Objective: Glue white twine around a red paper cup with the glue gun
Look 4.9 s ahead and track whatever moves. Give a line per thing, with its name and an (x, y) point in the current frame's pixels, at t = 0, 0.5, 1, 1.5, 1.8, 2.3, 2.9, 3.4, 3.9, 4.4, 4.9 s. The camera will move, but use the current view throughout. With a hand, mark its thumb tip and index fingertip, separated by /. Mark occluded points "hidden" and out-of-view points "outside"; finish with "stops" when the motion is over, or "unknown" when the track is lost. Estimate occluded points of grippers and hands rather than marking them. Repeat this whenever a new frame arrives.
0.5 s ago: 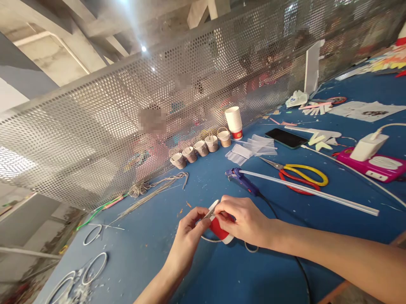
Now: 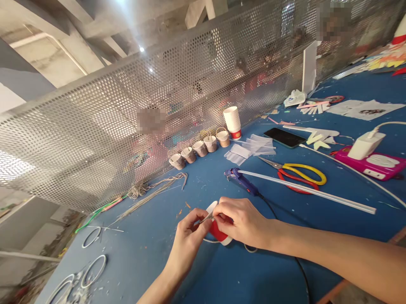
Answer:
red paper cup: (218, 227) (217, 228) (218, 227) (217, 224) (215, 222) (212, 217) (200, 197) (204, 200) (206, 202) (215, 208) (219, 209)
white twine: (213, 241) (212, 242) (213, 241) (231, 223) (231, 217) (230, 220) (218, 243) (214, 238) (213, 239) (213, 242) (214, 244)
blue hot glue gun: (241, 179) (241, 179) (241, 179) (241, 179) (241, 179) (241, 179) (241, 179) (232, 176) (217, 201) (218, 200) (222, 202)
left hand: (212, 218)/(212, 227) (211, 220)/(210, 230) (211, 221)/(212, 231) (207, 223)/(207, 230) (202, 220)/(204, 227) (203, 214)/(203, 222) (191, 203)/(195, 204) (196, 207)/(200, 208) (199, 206)/(203, 211) (207, 208)/(210, 214) (216, 210)/(219, 214)
right hand: (220, 215)/(218, 222) (217, 218)/(219, 223) (216, 219)/(218, 222) (224, 202)/(224, 208) (227, 199)/(227, 204) (228, 203)/(225, 208) (277, 238)/(280, 243) (236, 182)/(235, 183) (233, 208)/(236, 211) (227, 212)/(229, 206) (228, 208)/(229, 205)

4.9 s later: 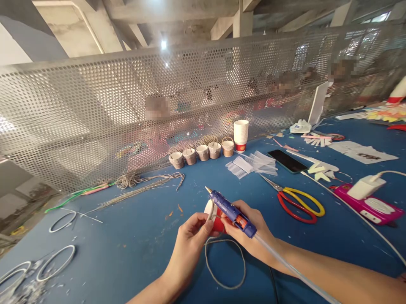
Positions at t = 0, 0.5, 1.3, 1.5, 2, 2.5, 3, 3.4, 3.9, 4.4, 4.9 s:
red paper cup: (216, 220) (212, 216) (209, 210) (209, 211) (209, 211) (210, 211) (211, 218) (212, 220) stops
blue hot glue gun: (232, 214) (229, 221) (238, 225) (236, 229) (236, 231) (236, 232) (240, 222) (241, 220) (242, 218) (242, 215) (243, 214)
left hand: (215, 220)/(216, 225) (217, 219)/(215, 225) (207, 217)/(205, 224) (208, 219)/(204, 228) (208, 220)/(204, 228) (208, 221)/(205, 229) (207, 223)/(204, 231) stops
right hand: (226, 220)/(228, 217) (226, 228)/(223, 219) (234, 233)/(244, 238) (232, 236)/(241, 239) (231, 236)/(242, 239) (232, 237)/(243, 239) (234, 230)/(245, 235) (234, 227)/(247, 235) (235, 225)/(245, 233) (236, 222)/(247, 233) (236, 220)/(245, 232)

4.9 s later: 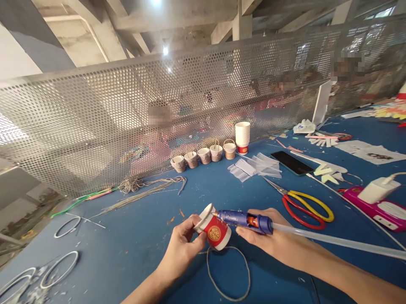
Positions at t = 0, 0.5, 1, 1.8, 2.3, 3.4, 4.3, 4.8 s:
red paper cup: (214, 228) (212, 225) (213, 226) (204, 214) (208, 219) (217, 248) (215, 248) (213, 228)
white twine: (208, 264) (208, 264) (208, 264) (207, 261) (207, 267) (215, 286) (215, 285) (209, 272)
blue hot glue gun: (246, 220) (241, 231) (246, 214) (245, 204) stops
left hand: (209, 231)/(204, 238) (206, 231)/(205, 238) (205, 230)/(202, 237) (199, 223)/(202, 221) (203, 227)/(202, 230) (207, 238)/(207, 246) (202, 237)/(201, 252) (201, 232)/(206, 240)
right hand: (239, 226)/(248, 239) (240, 235)/(249, 244) (242, 222)/(251, 231) (264, 218)/(272, 218) (215, 233)/(217, 233) (226, 229)/(225, 242) (222, 235)/(220, 236) (221, 229)/(216, 232)

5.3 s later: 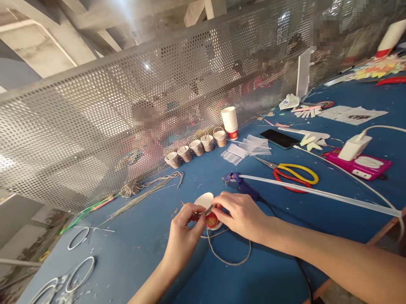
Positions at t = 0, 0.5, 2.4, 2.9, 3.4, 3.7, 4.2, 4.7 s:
red paper cup: (209, 211) (211, 211) (193, 198) (193, 196) (188, 197) stops
white twine: (211, 248) (211, 247) (218, 233) (215, 234) (214, 230) (217, 232) stops
blue hot glue gun: (240, 183) (240, 183) (240, 183) (226, 176) (215, 194) (213, 198) (210, 200) (211, 202)
left hand: (204, 215)/(208, 216) (207, 217)/(210, 219) (186, 201)/(187, 201) (186, 201)/(188, 202) (183, 200)/(184, 202) (186, 200)/(186, 203) stops

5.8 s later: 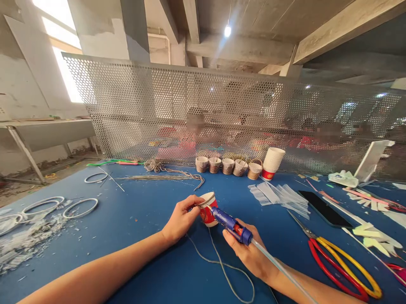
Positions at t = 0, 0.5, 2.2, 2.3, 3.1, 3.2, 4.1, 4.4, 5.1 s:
red paper cup: (209, 209) (209, 212) (209, 205) (209, 204) (211, 220) (208, 226) (213, 262) stops
white twine: (220, 261) (221, 262) (220, 261) (220, 262) (210, 261) (207, 258) (204, 250) (204, 249) (207, 246)
blue hot glue gun: (232, 225) (235, 223) hidden hidden (282, 234) stops
left hand: (201, 207)/(206, 209) (199, 208)/(206, 210) (199, 202)/(203, 203) (200, 201)/(203, 201) (204, 229)/(206, 227) (206, 237)/(208, 236) (200, 255)/(205, 257) (201, 256)/(202, 261) (206, 253)/(202, 258)

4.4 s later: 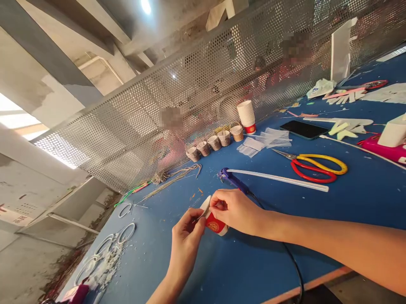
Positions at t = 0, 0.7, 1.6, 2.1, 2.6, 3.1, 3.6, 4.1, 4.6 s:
red paper cup: (214, 218) (215, 219) (213, 217) (213, 218) (206, 204) (205, 203) (209, 204) (204, 203) (205, 207)
white twine: (205, 214) (206, 211) (207, 212) (206, 212) (222, 219) (228, 218) (229, 218) (214, 224) (226, 225)
blue hot glue gun: (233, 179) (233, 179) (233, 179) (233, 179) (233, 179) (229, 178) (229, 176) (226, 213) (229, 218)
left hand: (204, 218)/(208, 221) (206, 215)/(208, 219) (202, 216)/(204, 223) (203, 220)/(206, 224) (199, 209)/(200, 213) (194, 210)/(198, 212) (201, 210)/(203, 215) stops
right hand: (215, 209)/(215, 214) (214, 208)/(213, 213) (213, 208)/(204, 204) (214, 210)/(206, 208) (214, 286)/(214, 268) (236, 186)/(248, 186) (232, 187)/(227, 184) (227, 219)/(237, 222) (231, 220)/(245, 224)

